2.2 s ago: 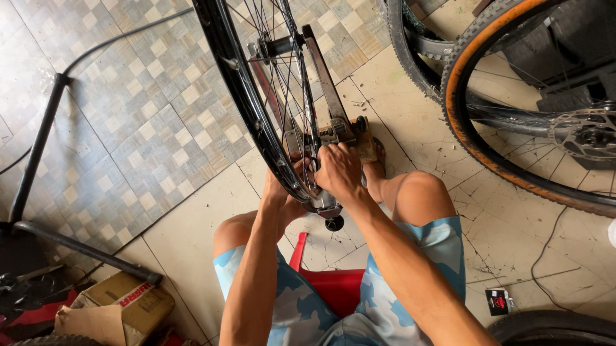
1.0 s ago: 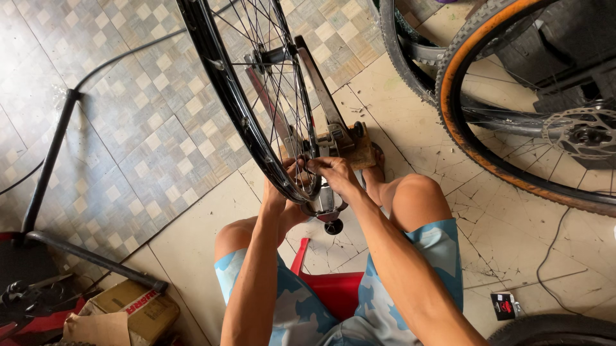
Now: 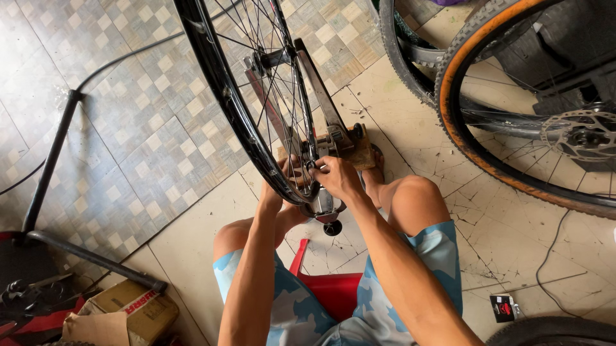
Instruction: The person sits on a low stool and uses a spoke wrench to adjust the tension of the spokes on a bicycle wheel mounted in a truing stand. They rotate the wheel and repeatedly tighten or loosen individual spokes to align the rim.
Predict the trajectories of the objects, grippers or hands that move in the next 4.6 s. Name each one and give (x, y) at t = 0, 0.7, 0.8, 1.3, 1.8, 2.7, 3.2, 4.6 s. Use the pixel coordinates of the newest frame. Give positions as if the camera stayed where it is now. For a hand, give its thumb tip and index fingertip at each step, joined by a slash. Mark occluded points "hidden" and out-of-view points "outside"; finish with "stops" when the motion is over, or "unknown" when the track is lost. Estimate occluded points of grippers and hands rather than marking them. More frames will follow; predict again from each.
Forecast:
black spoked bicycle wheel without tire: (258, 69) (255, 73) (256, 74) (266, 71) (260, 71) (305, 67) (310, 65) (259, 74)
small metal spoke wrench: (312, 166) (317, 171) (317, 171) (317, 166) (315, 168) hidden hidden (325, 153)
left hand: (293, 158)/(299, 160) (314, 163)/(309, 169) (315, 161)/(310, 168) (310, 158)/(308, 154) (312, 155)/(308, 152) (316, 160)/(311, 162) (318, 158)/(310, 164) (290, 166)/(295, 169)
right hand: (310, 170)/(315, 167) (323, 178)/(314, 167) (321, 175)/(312, 165) (315, 168)/(313, 167) (314, 171)/(316, 168) (330, 168)/(332, 166) (327, 164)/(328, 164) (328, 158)/(332, 156)

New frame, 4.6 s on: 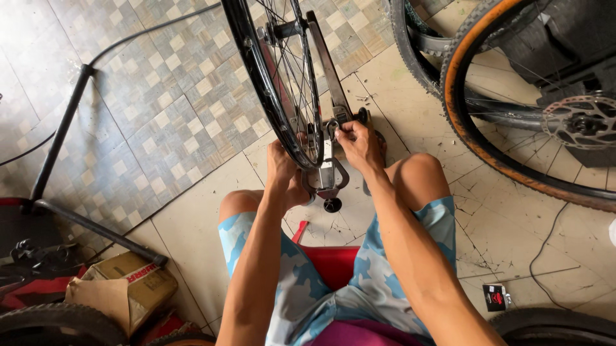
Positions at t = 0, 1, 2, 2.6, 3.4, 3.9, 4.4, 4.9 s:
black spoked bicycle wheel without tire: (277, 43) (274, 33) (280, 38) (275, 30) (276, 29) (280, 33) (276, 26) (282, 35)
left hand: (299, 137)/(303, 141) (290, 125)/(308, 131) (201, 59)/(245, 56) (274, 127)/(294, 135) (253, 112)/(276, 118) (245, 93)/(274, 108) (259, 118)/(278, 124) (219, 74)/(255, 88)

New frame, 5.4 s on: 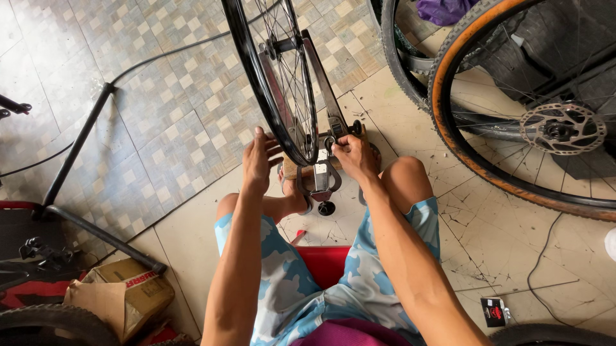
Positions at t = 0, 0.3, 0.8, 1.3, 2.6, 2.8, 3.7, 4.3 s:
black spoked bicycle wheel without tire: (278, 48) (279, 48) (271, 64) (276, 84) (279, 94) (269, 85) (272, 147) (268, 153)
small metal spoke wrench: (329, 142) (331, 143) (345, 145) (359, 162) (364, 182) (373, 187) (346, 259) (335, 243)
metal truing stand with wooden base: (319, 130) (319, 130) (319, 130) (319, 130) (315, 137) (311, 129) (321, 148) (321, 148)
left hand: (258, 129)/(276, 136) (264, 128)/(282, 138) (278, 95)/(253, 71) (296, 144)/(274, 114) (321, 183)/(305, 161) (310, 171)/(290, 147) (291, 240)/(283, 230) (293, 232)/(286, 223)
right hand: (333, 146)/(338, 146) (333, 145)/(337, 146) (345, 143)/(346, 144) (363, 160)/(355, 153) (366, 179)/(358, 173) (374, 176)/(368, 177) (351, 243)/(347, 244) (340, 220)/(334, 233)

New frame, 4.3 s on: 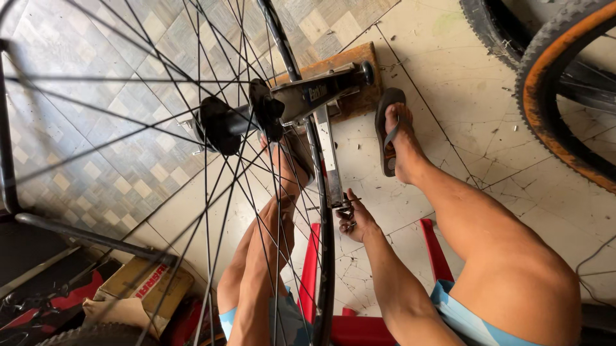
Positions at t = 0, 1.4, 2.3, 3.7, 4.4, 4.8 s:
black spoked bicycle wheel without tire: (236, 120) (229, 151) (235, 142) (346, 79) (334, 66) (299, 68)
left hand: (293, 236)/(283, 222) (295, 237)/(290, 224) (302, 228)/(300, 215) (291, 210)/(292, 192) (294, 203)/(296, 186) (294, 191)/(294, 171)
right hand: (350, 190)/(343, 205) (353, 149)/(342, 161) (340, 150)/(335, 152) (365, 185)/(356, 183) (360, 170)/(343, 173) (353, 186)/(361, 170)

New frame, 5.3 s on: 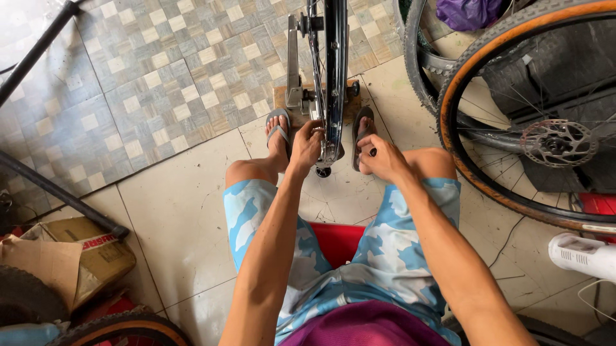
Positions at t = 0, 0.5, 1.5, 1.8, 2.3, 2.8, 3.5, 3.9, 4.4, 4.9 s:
left hand: (318, 132)/(323, 123) (321, 92)/(333, 87) (311, 127)/(314, 119) (312, 129)/(315, 119) (329, 99)/(324, 106) (315, 88)/(314, 88) (305, 66)/(314, 72) (312, 109)/(314, 113) (323, 101)/(324, 110) (324, 77)/(323, 75)
right hand: (362, 155)/(363, 144) (363, 162)/(365, 154) (364, 163)/(365, 156) stops

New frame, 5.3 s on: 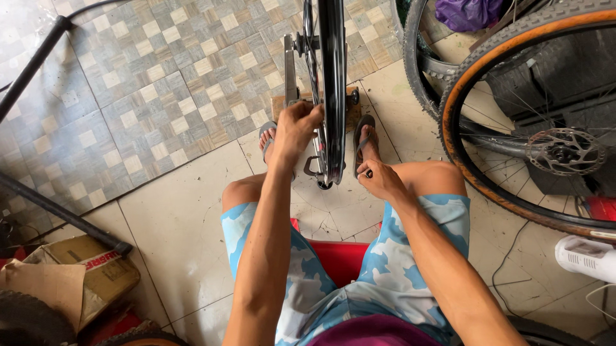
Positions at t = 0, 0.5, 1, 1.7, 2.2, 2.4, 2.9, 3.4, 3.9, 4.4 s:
black spoked bicycle wheel without tire: (322, 50) (324, 58) (292, 66) (288, 62) (286, 63) (282, 66) (290, 60) (288, 68) stops
small metal spoke wrench: (367, 173) (365, 152) (333, 148) (322, 153) (324, 155) (325, 156) (316, 151) (330, 145) (324, 151) (322, 154)
left hand: (320, 106)/(321, 111) (311, 124)/(312, 120) (305, 145)/(309, 144) (317, 144)/(312, 137) (323, 147)/(306, 142) (319, 149)/(306, 158) (316, 132)/(297, 124) (313, 144)/(309, 149) (312, 141)/(309, 143) (315, 149)/(309, 153)
right hand: (361, 177)/(362, 171) (360, 156)/(358, 148) (332, 151)/(333, 149) (318, 156)/(323, 156) (322, 157)/(323, 156) (321, 152)/(317, 151) (320, 152)/(316, 152) (331, 148)/(334, 150) (323, 154)/(326, 158) (323, 157)/(322, 157)

